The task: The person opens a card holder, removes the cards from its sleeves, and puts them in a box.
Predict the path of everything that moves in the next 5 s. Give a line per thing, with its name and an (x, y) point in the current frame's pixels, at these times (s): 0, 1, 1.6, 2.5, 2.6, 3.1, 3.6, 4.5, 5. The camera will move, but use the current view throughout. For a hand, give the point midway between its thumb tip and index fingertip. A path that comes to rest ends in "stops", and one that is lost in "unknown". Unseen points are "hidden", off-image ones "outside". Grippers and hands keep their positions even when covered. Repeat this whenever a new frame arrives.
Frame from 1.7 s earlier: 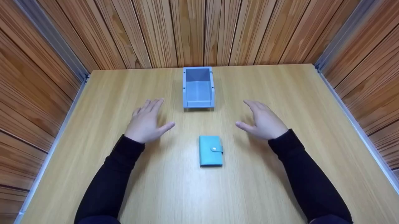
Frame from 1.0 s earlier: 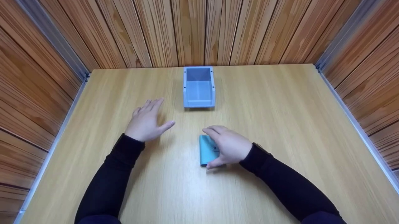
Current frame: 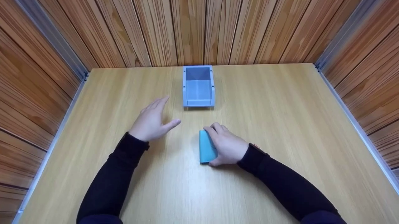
turquoise card holder: (209, 146) (207, 128) (205, 125) (205, 120) stops
left hand: (177, 108) (209, 123) (205, 121) (204, 121) (205, 122) (205, 122) (206, 122) (205, 121) (204, 117)
right hand: (209, 146) (208, 129) (211, 122) (215, 124) (215, 124) (214, 124) (215, 125) (221, 127) (221, 116)

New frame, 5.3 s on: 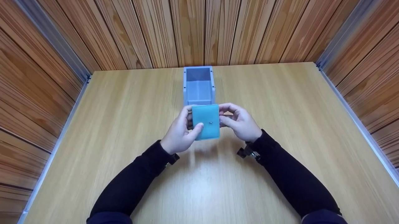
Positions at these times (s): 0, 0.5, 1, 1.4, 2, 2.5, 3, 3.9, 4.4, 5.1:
turquoise card holder: (206, 122) (208, 124) (209, 125) (210, 128) (210, 132) (209, 131) (206, 135) (206, 139) stops
left hand: (204, 116) (206, 115) (210, 120) (216, 133) (214, 135) (209, 132) (203, 136) (198, 142) stops
right hand: (220, 115) (218, 119) (219, 118) (218, 120) (218, 122) (222, 121) (224, 125) (227, 131) (227, 128) (220, 134)

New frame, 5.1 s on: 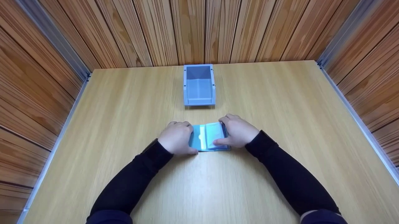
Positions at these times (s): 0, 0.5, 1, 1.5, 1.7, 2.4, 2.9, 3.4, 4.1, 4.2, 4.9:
teal bank card: hidden hidden hidden (197, 137) (197, 137) (197, 137) (198, 138) (198, 138) (199, 137) (200, 137) (210, 135)
left hand: (198, 142) (197, 143) (191, 132) (190, 130) (192, 132) (197, 140) stops
right hand: (220, 132) (216, 130) (208, 133) (204, 152) (204, 152) (208, 139) (204, 140) (203, 139) (205, 137) (205, 138) (212, 137)

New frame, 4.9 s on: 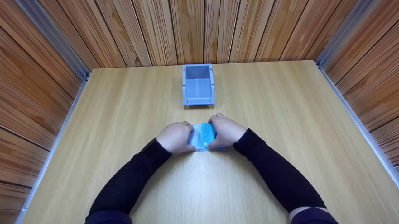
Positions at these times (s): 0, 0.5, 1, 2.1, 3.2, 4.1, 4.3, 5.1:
teal bank card: (209, 134) (212, 131) (218, 119) (203, 81) (196, 88) (193, 93) stops
right hand: (211, 136) (216, 128) (222, 116) (209, 76) (204, 84) (199, 81) (201, 80) (218, 132)

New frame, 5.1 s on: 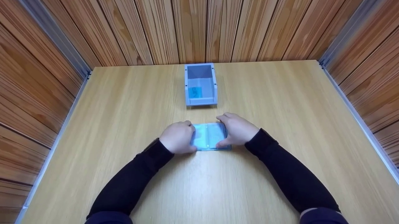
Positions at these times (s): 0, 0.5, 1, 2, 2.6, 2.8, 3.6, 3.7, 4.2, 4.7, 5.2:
right hand: (220, 132) (220, 136) (220, 136) (220, 139) (218, 133) (217, 130) (207, 139) (207, 144) (208, 148) (208, 145) (206, 135)

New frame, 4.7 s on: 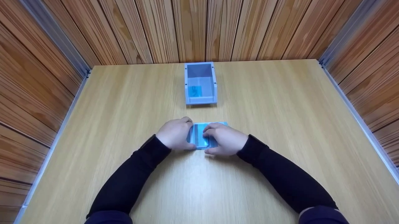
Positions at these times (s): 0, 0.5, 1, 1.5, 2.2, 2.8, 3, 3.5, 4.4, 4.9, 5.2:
teal card with black magnetic stripe: (199, 135) (199, 135) (199, 135) (200, 135) (200, 136) (201, 136) (201, 136) (207, 135) (216, 117) (218, 108) (219, 103)
right hand: (208, 144) (206, 134) (206, 136) (206, 137) (207, 137) (206, 136) (206, 136) (212, 137) (219, 116) (222, 106) (222, 100)

